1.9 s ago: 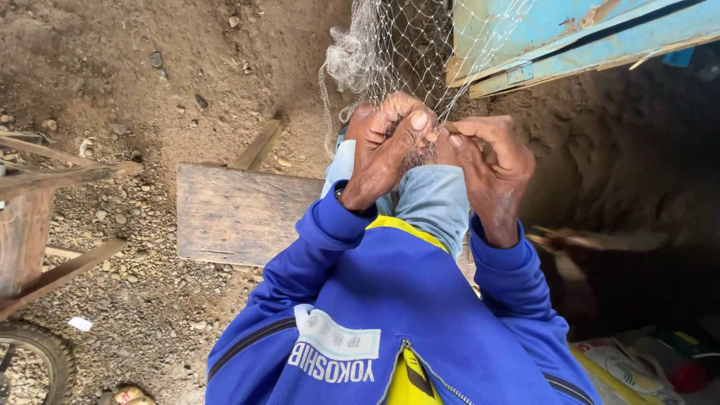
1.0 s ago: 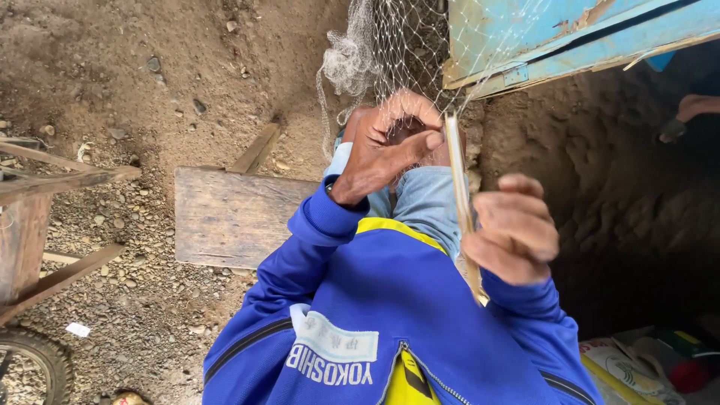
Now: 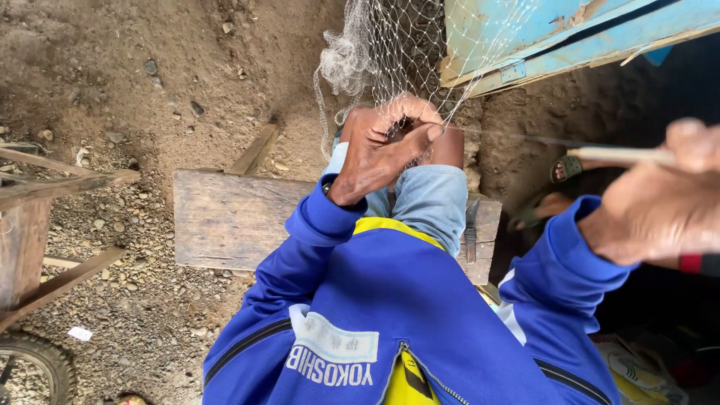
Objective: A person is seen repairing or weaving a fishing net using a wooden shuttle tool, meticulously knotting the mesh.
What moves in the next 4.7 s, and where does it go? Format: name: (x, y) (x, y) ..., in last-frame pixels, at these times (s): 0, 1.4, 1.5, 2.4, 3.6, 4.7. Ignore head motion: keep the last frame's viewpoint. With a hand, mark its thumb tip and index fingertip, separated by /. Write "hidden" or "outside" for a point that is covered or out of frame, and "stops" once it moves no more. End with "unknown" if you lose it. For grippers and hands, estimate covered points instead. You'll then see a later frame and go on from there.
white fishing net: (402, 58) (375, 46) (365, 44) (323, 30) (323, 14) (335, 27)
wooden netting shuttle: (652, 158) (460, 151) (453, 153) (522, 119) (502, 0) (443, 14)
left hand: (442, 127)/(436, 132) (362, 70)/(371, 80) (359, 75)/(366, 79) (327, 73)/(342, 73) (325, 99)/(344, 108) (363, 106)/(359, 105)
right hand: outside/(709, 165) (453, 148)/(458, 157) (446, 150)/(458, 160) (536, 114)/(519, 114) (469, 12)/(448, 18) (429, 29)/(423, 40)

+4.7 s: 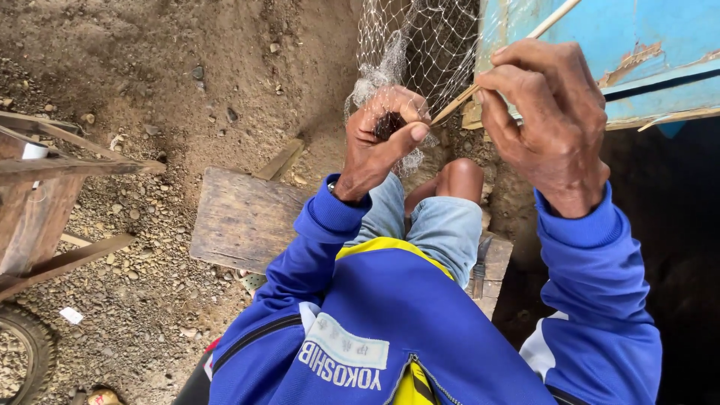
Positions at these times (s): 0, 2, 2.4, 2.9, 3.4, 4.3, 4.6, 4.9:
white fishing net: (411, 56) (414, 69) (433, 79) (436, 90) (442, 91) stops
wooden netting shuttle: (509, 58) (678, 227) (583, 258) hidden hidden hidden hidden (410, 276)
left hand: (422, 126)/(417, 125) (425, 137)/(419, 135) (436, 139)/(431, 137) (443, 149)/(441, 142) (453, 151)/(455, 130) (459, 142)/(464, 133) (459, 144)/(464, 134) (460, 150)/(465, 140)
right hand: (493, 69)/(489, 76) outside (581, 247)/(569, 264) (459, 260)/(453, 251) (460, 260)/(454, 250) (438, 259)/(432, 249) (419, 262)/(410, 253) (399, 279)/(388, 269)

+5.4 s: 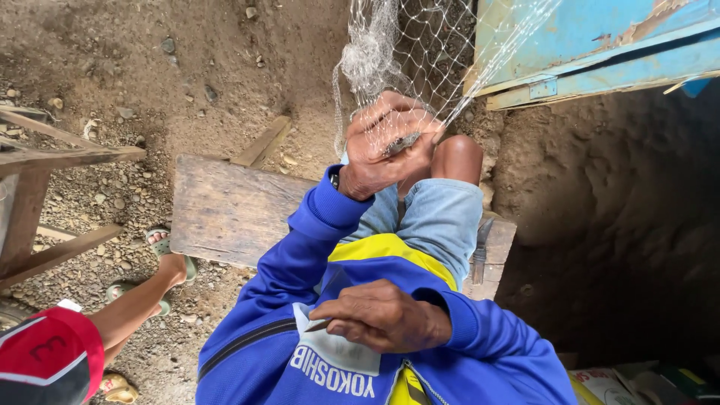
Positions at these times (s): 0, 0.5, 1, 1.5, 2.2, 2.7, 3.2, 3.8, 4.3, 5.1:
white fishing net: (419, 54) (404, 45) (412, 50) (422, 50) (429, 49) (429, 45) (431, 39) stops
wooden netting shuttle: (338, 321) (522, 110) (480, 123) (482, 106) (515, 70) (479, 97) (475, 118) (482, 109) (613, 236) (611, 56)
left hand: (437, 126)/(435, 123) (430, 118)/(432, 115) (440, 128)/(445, 122) (445, 127)/(447, 122) (458, 122)/(460, 114) (466, 120)/(468, 113) (463, 110)/(469, 103) (466, 113)/(467, 107) (453, 110)/(459, 111) (448, 118)/(462, 115)
right hand: (334, 330)/(312, 310) (489, 140)/(485, 126) (473, 117)/(474, 110) (486, 101)/(480, 93) (512, 119)/(517, 89) (492, 143)/(508, 107) (479, 154)/(467, 145) (535, 170)/(575, 139) (583, 237)/(604, 212) (564, 77)/(560, 74)

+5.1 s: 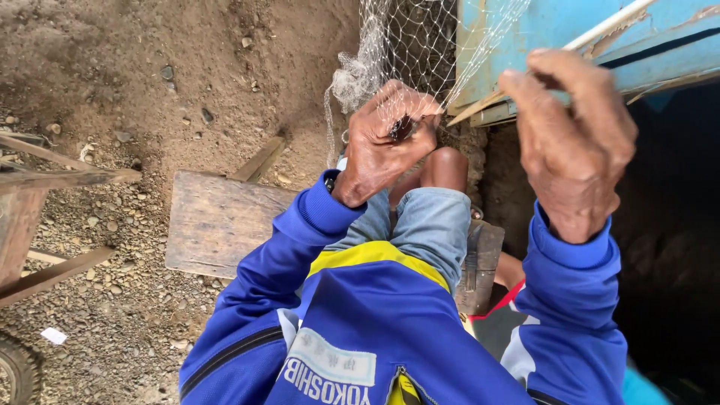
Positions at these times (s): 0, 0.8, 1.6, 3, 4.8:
white fishing net: (407, 52) (411, 52) (430, 79) (423, 90) (417, 74)
wooden netting shuttle: (551, 58) hidden (415, 262) (421, 262) (580, 66)
left hand: (426, 120)/(438, 115) (431, 110)/(434, 117) (447, 139)/(452, 135) (442, 143)/(445, 143) (437, 132)/(432, 138)
right hand: (518, 78)/(513, 74) (463, 316)/(455, 307) (411, 253)/(401, 254) (416, 252)/(408, 253) (573, 83)/(578, 79)

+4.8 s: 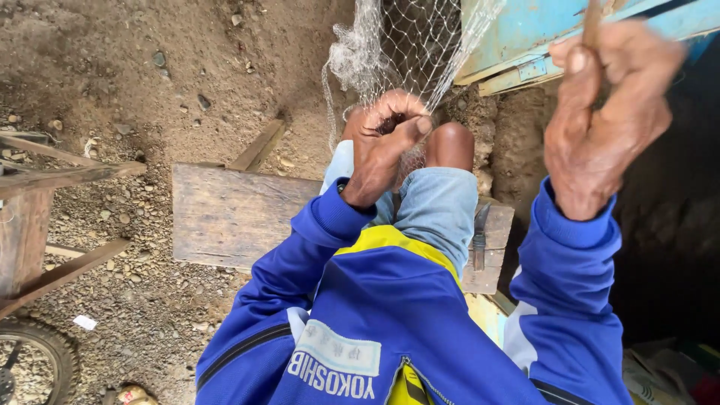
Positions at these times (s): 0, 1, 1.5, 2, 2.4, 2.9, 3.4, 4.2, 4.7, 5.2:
wooden netting shuttle: (592, 34) (462, 101) (468, 98) (450, 100) (440, 137) (434, 101) (432, 91) (429, 82) (429, 86) (435, 88)
left hand: (428, 118)/(423, 124) (439, 119)/(438, 114) (438, 120)/(437, 116) (443, 122)/(442, 112) (436, 111)/(437, 104) (429, 102)/(431, 100) (432, 101)/(431, 97) (426, 95)/(427, 91) (430, 97)/(424, 94) (432, 96)/(437, 105)
right hand: (583, 56)/(590, 49) (469, 97)/(464, 91) (471, 93)/(468, 90) (445, 121)/(444, 104) (445, 166)/(439, 163) (450, 172)/(439, 158) (475, 157)/(473, 146) (465, 170)/(468, 169) (515, 173)/(513, 169) (482, 210)/(480, 200)

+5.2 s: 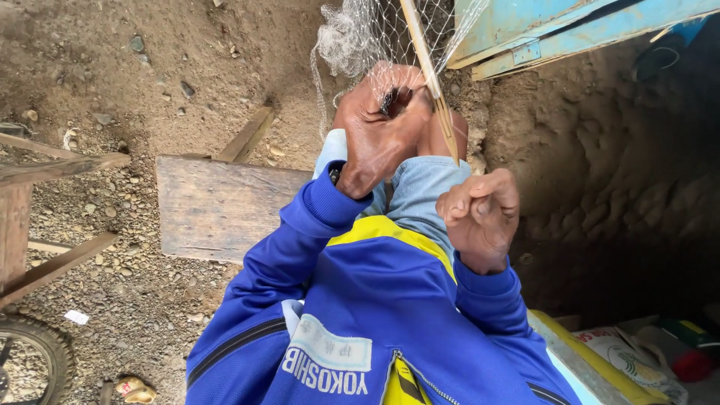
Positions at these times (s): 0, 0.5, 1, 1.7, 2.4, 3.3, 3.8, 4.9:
wooden netting shuttle: (430, 77) (440, 87) (430, 84) (437, 92) (563, 322) (441, 267) (553, 172) (451, 155)
left hand: (426, 85)/(432, 95) (436, 100)/(438, 97) (426, 102)/(428, 90) (432, 106)/(431, 95) (421, 100)/(426, 98) (440, 115)/(444, 108) (414, 80)/(425, 65) (406, 71)/(416, 68)
right hand: (479, 204)/(476, 193) (615, 13)/(630, 30) (517, 172)/(516, 156) (432, 134)/(432, 128) (590, 352)/(552, 334) (420, 253)/(409, 260) (539, 160)/(547, 155) (430, 124)/(431, 127)

